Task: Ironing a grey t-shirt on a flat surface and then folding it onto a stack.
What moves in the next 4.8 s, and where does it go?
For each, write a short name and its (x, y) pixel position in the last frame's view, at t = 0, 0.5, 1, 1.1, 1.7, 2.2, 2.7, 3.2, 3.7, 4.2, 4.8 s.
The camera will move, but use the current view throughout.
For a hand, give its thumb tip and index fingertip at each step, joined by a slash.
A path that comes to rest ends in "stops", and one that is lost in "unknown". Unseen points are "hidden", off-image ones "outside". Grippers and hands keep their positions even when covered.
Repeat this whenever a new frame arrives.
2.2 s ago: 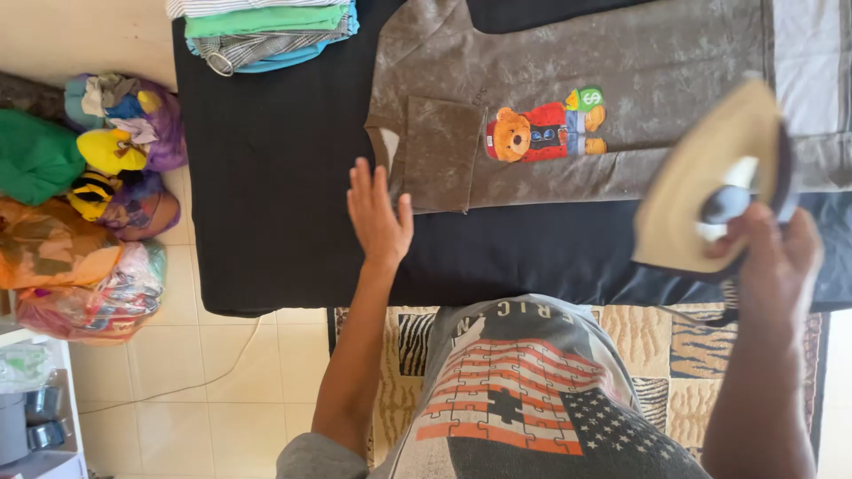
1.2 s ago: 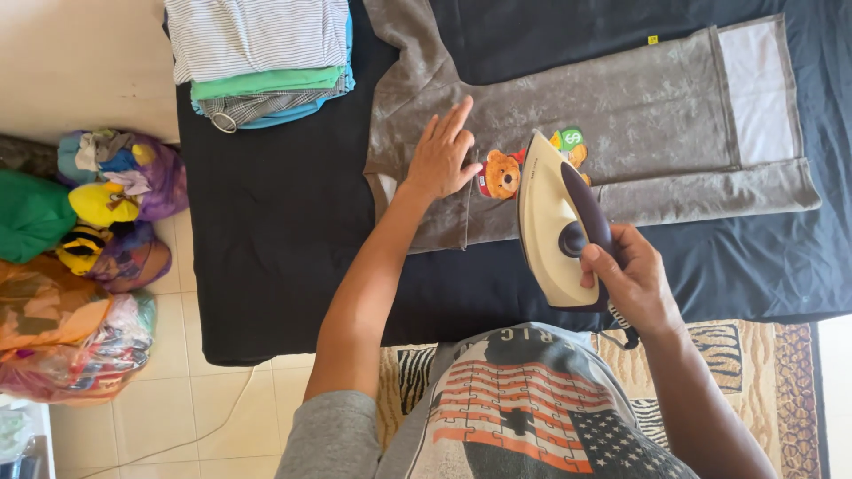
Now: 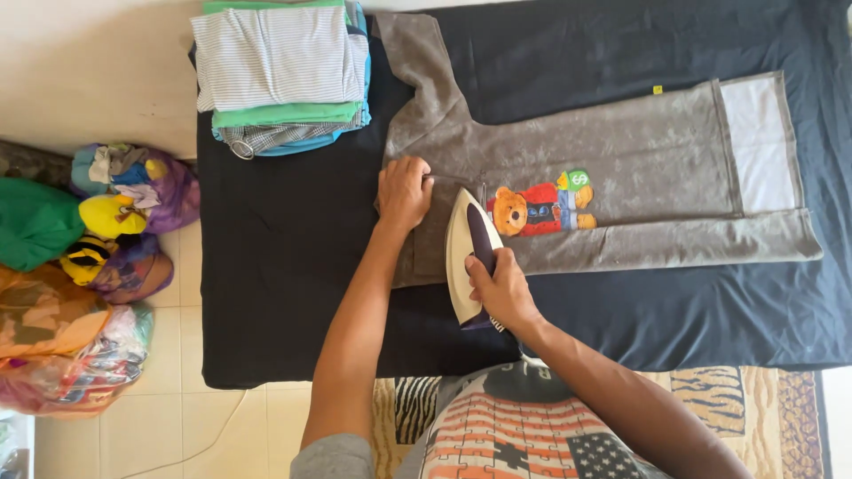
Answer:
cream and purple iron: (474, 257) (474, 248) (463, 238) (458, 235) (445, 217) (414, 272) (439, 243) (457, 242) (464, 247) (460, 242) (512, 238)
left hand: (431, 180)/(427, 170) (438, 205)/(442, 176) (384, 206)/(379, 185) (381, 216)/(375, 196) (379, 251)/(366, 233) (345, 256)/(339, 237) (359, 244)/(348, 225) (419, 203)/(419, 181) (429, 212)/(425, 190) (426, 215)/(427, 192) (423, 216)/(427, 196)
right hand: (469, 258)/(485, 261) (470, 237)/(476, 250) (452, 228)/(464, 238) (447, 223)/(460, 235) (429, 207)/(443, 220) (398, 275)/(421, 279) (430, 251)/(442, 258) (447, 240)/(459, 245) (519, 213)/(519, 209) (448, 246)/(476, 221) (511, 240)/(539, 215)

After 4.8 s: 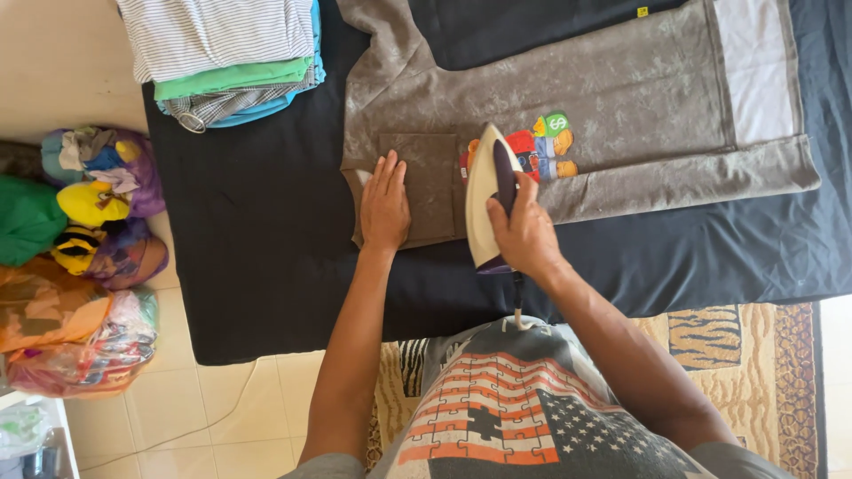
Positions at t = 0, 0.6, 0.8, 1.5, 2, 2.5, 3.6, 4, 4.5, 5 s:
cream and purple iron: (495, 200) (515, 198) (517, 200) (517, 200) (517, 200) (505, 196) (565, 193) (529, 228) (686, 208) (590, 200)
left hand: (400, 185)/(402, 162) (399, 187)/(401, 164) (401, 187)/(402, 163) (401, 187)/(401, 163) (398, 186)/(398, 162) (458, 196)/(437, 159) (503, 199)/(493, 163) (488, 213)/(473, 170) (489, 212)/(474, 169) (512, 202)/(491, 162)
right hand: (492, 203)/(520, 173) (510, 199)/(539, 172) (534, 193)/(544, 176) (608, 210)/(613, 207) (627, 366)/(630, 358) (499, 197)/(530, 177) (573, 181)/(583, 186) (535, 235)/(559, 224) (710, 189)/(712, 211) (607, 187)/(622, 195)

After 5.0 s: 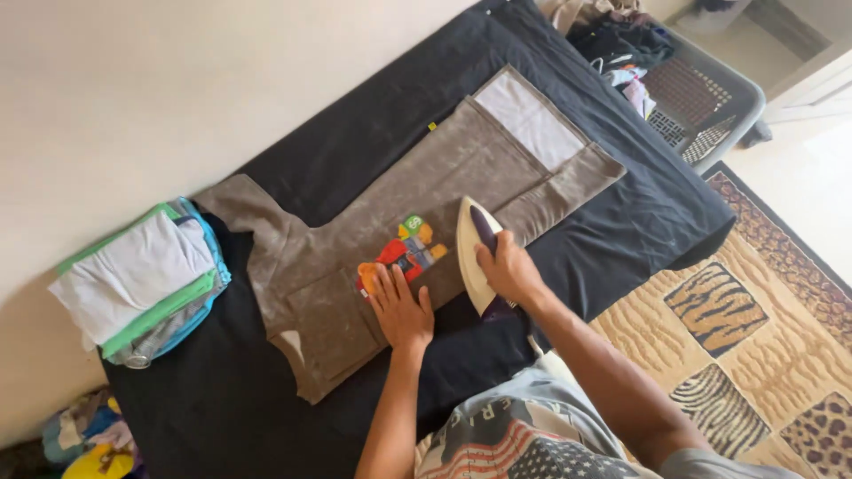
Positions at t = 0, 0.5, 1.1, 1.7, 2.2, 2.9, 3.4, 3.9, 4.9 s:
cream and purple iron: (482, 257) (556, 243) (560, 289) (560, 289) (560, 289) (560, 289) (560, 289) (560, 289) (609, 206)
grey t-shirt with teddy bear print: (419, 232) (419, 232) (419, 232) (419, 232) (435, 225) (437, 226) (435, 218) stops
left hand: (424, 287)/(392, 265) (435, 282)/(405, 259) (446, 282)/(413, 260) (455, 274)/(428, 254) (552, 210)/(546, 208) (582, 198)/(572, 188) (512, 230)/(500, 203) (457, 294)/(428, 269) (437, 307)/(414, 277)
right hand: (478, 246)/(498, 244) (570, 257)/(567, 237) (626, 168)/(649, 168) (623, 160)/(626, 140) (622, 182)/(616, 176) (616, 166)/(608, 165) (608, 177)/(611, 159) (560, 265)/(555, 238) (592, 182)/(622, 182)

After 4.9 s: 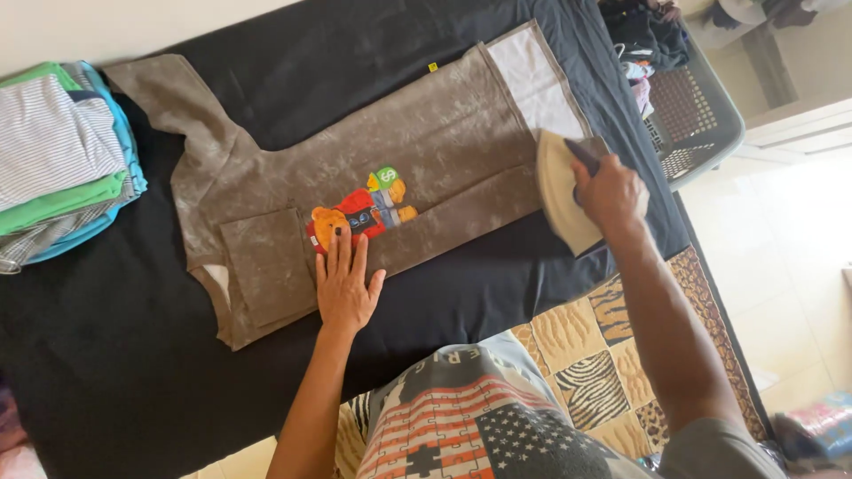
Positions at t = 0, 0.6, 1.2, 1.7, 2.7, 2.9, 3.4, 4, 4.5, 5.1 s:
cream and purple iron: (580, 193) (637, 156) (602, 180) (536, 235) (433, 298) (437, 308) (444, 312) stops
grey t-shirt with teddy bear print: (391, 181) (391, 181) (391, 181) (391, 181) (391, 181) (391, 181) (391, 181) (393, 170) (415, 203) (414, 211)
left hand: (383, 271)/(362, 235) (377, 269)/(354, 231) (401, 264)/(378, 229) (321, 303)/(281, 287) (319, 283)/(296, 267) (289, 256)/(264, 241) (219, 142)/(189, 149) (184, 139)/(167, 137) (263, 288)/(243, 286) (269, 307)/(254, 307)
right hand: (574, 166)/(603, 172) (647, 123)/(671, 133) (591, 154)/(621, 152) (527, 237)/(554, 223) (434, 330)/(440, 305) (442, 334)/(436, 300) (514, 86)/(516, 70) (510, 63)/(512, 50) (549, 142)/(542, 135) (553, 158)/(543, 144)

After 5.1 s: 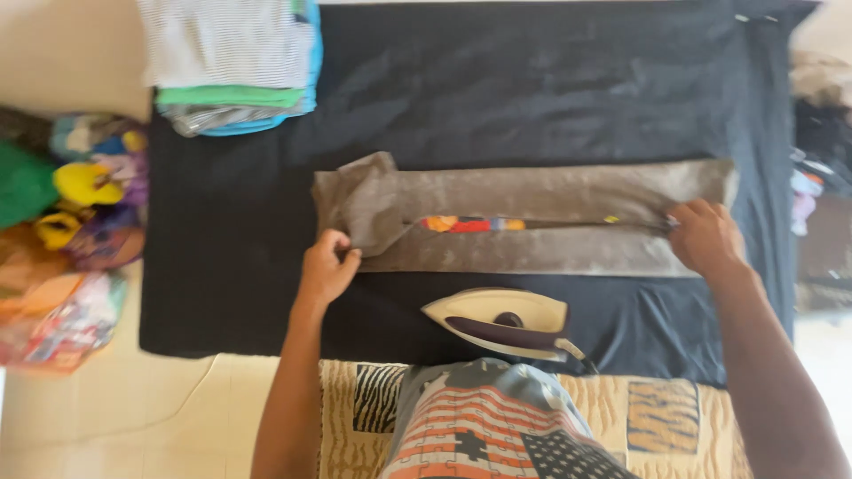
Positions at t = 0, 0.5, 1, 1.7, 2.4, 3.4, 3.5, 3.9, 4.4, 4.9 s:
grey t-shirt with teddy bear print: (526, 221) (510, 230) (492, 231) (524, 222) (519, 221) (516, 216) (519, 216) (507, 216) (517, 222) (522, 221)
left hand: (356, 248)/(344, 242) (359, 242)/(339, 223) (372, 252)/(341, 213) (372, 198)/(365, 203) (374, 209)/(362, 171) (370, 202)/(361, 187) (373, 203)/(361, 185) (374, 200)/(361, 184) (411, 250)/(397, 226) (410, 238)/(398, 220)
right hand: (672, 231)/(667, 214) (425, 189)/(430, 169) (439, 170)/(434, 157) (507, 208)/(513, 203) (471, 184)/(472, 179) (486, 197)/(499, 197) (484, 190)/(501, 198) (456, 176)/(468, 178) (479, 191)/(487, 194) (469, 203)/(479, 181)

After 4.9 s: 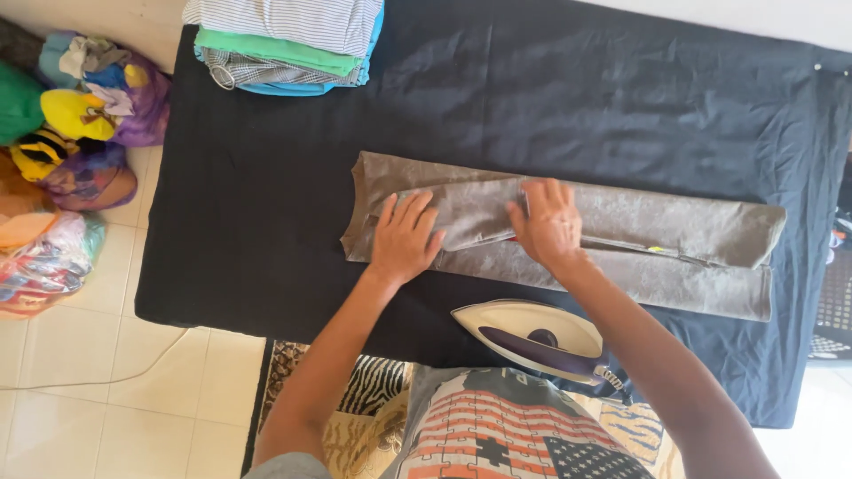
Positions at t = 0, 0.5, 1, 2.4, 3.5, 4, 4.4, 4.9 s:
cream and purple iron: (535, 341) (535, 341) (522, 334) (504, 227) (575, 244) (689, 259) (702, 264) (702, 264)
left hand: (444, 237)/(435, 217) (446, 231)/(436, 190) (389, 206)/(372, 184) (436, 237)/(417, 197) (437, 225)/(424, 183) (455, 222)/(432, 181) (453, 220)/(428, 181) (448, 215)/(423, 176)
right hand: (510, 210)/(523, 189) (497, 233)/(508, 190) (528, 324)/(537, 325) (509, 205)/(527, 215) (599, 217)/(609, 235) (739, 232)/(735, 254) (788, 267)/(774, 273) (824, 272)/outside

